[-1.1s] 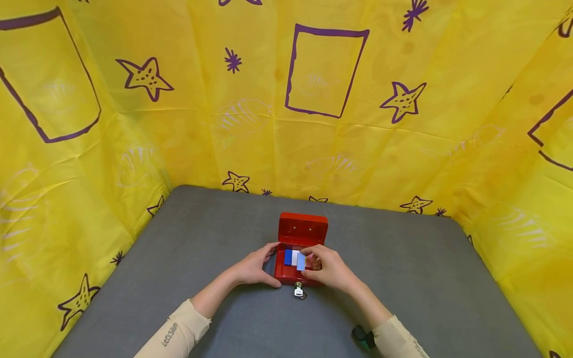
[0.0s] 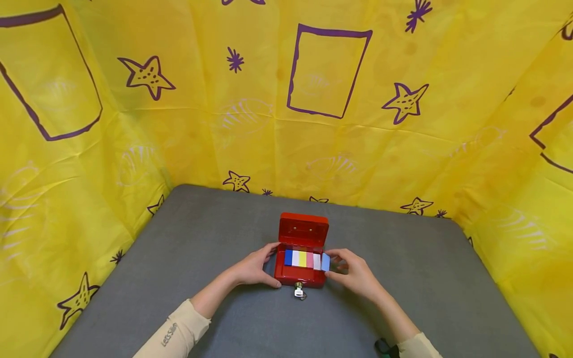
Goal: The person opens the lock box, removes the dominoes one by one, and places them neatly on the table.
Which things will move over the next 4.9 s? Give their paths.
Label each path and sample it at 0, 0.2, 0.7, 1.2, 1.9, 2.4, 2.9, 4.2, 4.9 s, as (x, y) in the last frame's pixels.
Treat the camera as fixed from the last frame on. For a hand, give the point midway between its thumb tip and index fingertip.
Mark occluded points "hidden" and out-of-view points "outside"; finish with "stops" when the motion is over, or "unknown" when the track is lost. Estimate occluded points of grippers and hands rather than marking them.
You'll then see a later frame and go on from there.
light blue domino: (325, 262) (329, 263) (332, 268) (331, 272) stops
right hand: (323, 266) (326, 268) (329, 272) (328, 276) (327, 277) (326, 277) (326, 277) (330, 273) (328, 267)

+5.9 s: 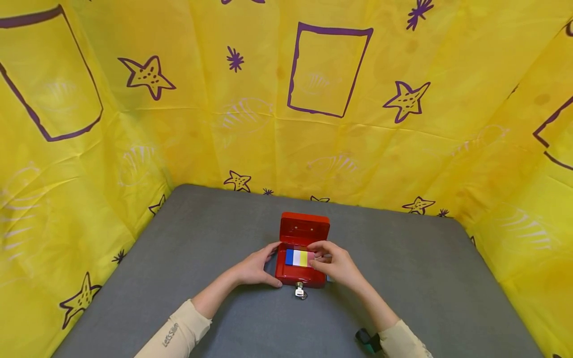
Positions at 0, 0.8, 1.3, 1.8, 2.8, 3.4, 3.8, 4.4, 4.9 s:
dark blue domino: (289, 257) (289, 257) (289, 257) (288, 261) (284, 267) stops
right hand: (307, 258) (293, 263) (286, 263) (283, 264) (276, 270) (279, 270) (277, 271) (280, 263) (278, 264)

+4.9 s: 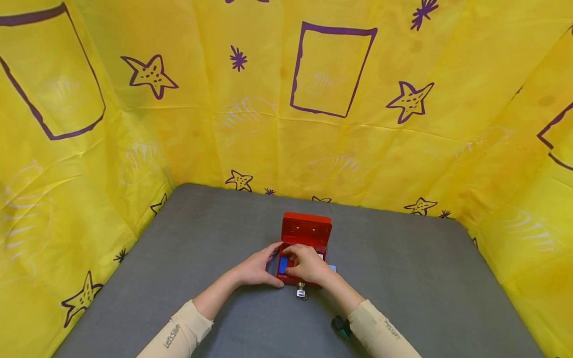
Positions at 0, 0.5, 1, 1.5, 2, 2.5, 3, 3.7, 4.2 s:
dark blue domino: (283, 265) (283, 264) (284, 264) (288, 261) (294, 260) (301, 258) (309, 260) (327, 262) (336, 265)
right hand: (280, 265) (278, 267) (278, 265) (283, 263) (290, 262) (298, 260) (308, 262) (325, 263) (335, 266)

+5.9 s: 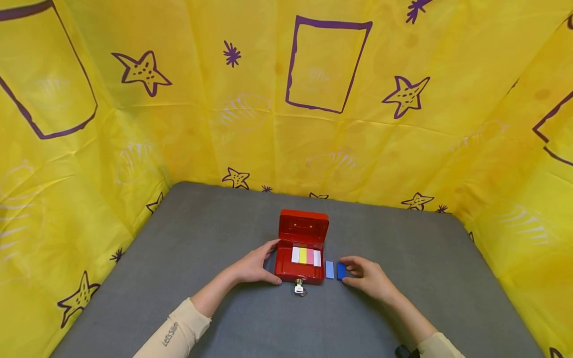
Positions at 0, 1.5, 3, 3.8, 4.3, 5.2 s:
right hand: (339, 273) (341, 273) (338, 261) (324, 254) (311, 252) (294, 257)

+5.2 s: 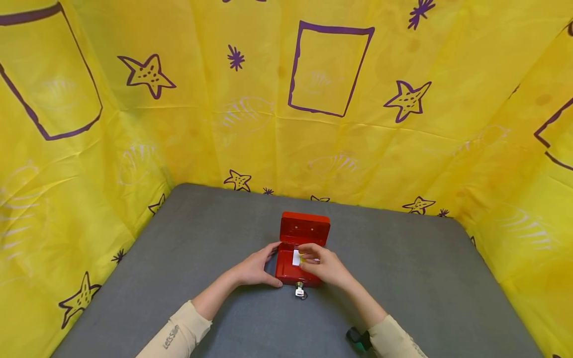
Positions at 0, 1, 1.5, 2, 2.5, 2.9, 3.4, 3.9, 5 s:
white domino: (296, 258) (294, 261) (289, 264) stops
right hand: (296, 259) (288, 264) (284, 266) stops

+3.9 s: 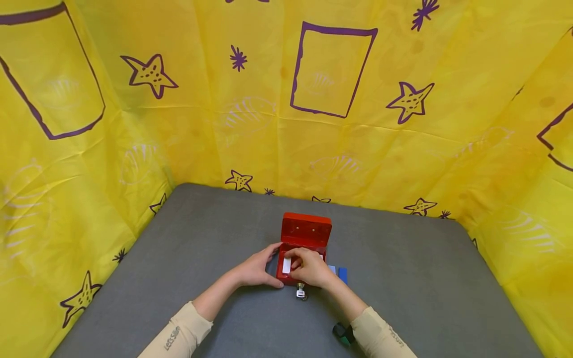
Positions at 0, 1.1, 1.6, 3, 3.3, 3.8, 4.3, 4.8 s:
white domino: (286, 266) (286, 264) (287, 265) (304, 260) (309, 261) (319, 262) (332, 264) (346, 267)
right hand: (283, 267) (283, 267) (283, 267) (301, 264) (306, 264) (317, 265) (330, 267) (343, 270)

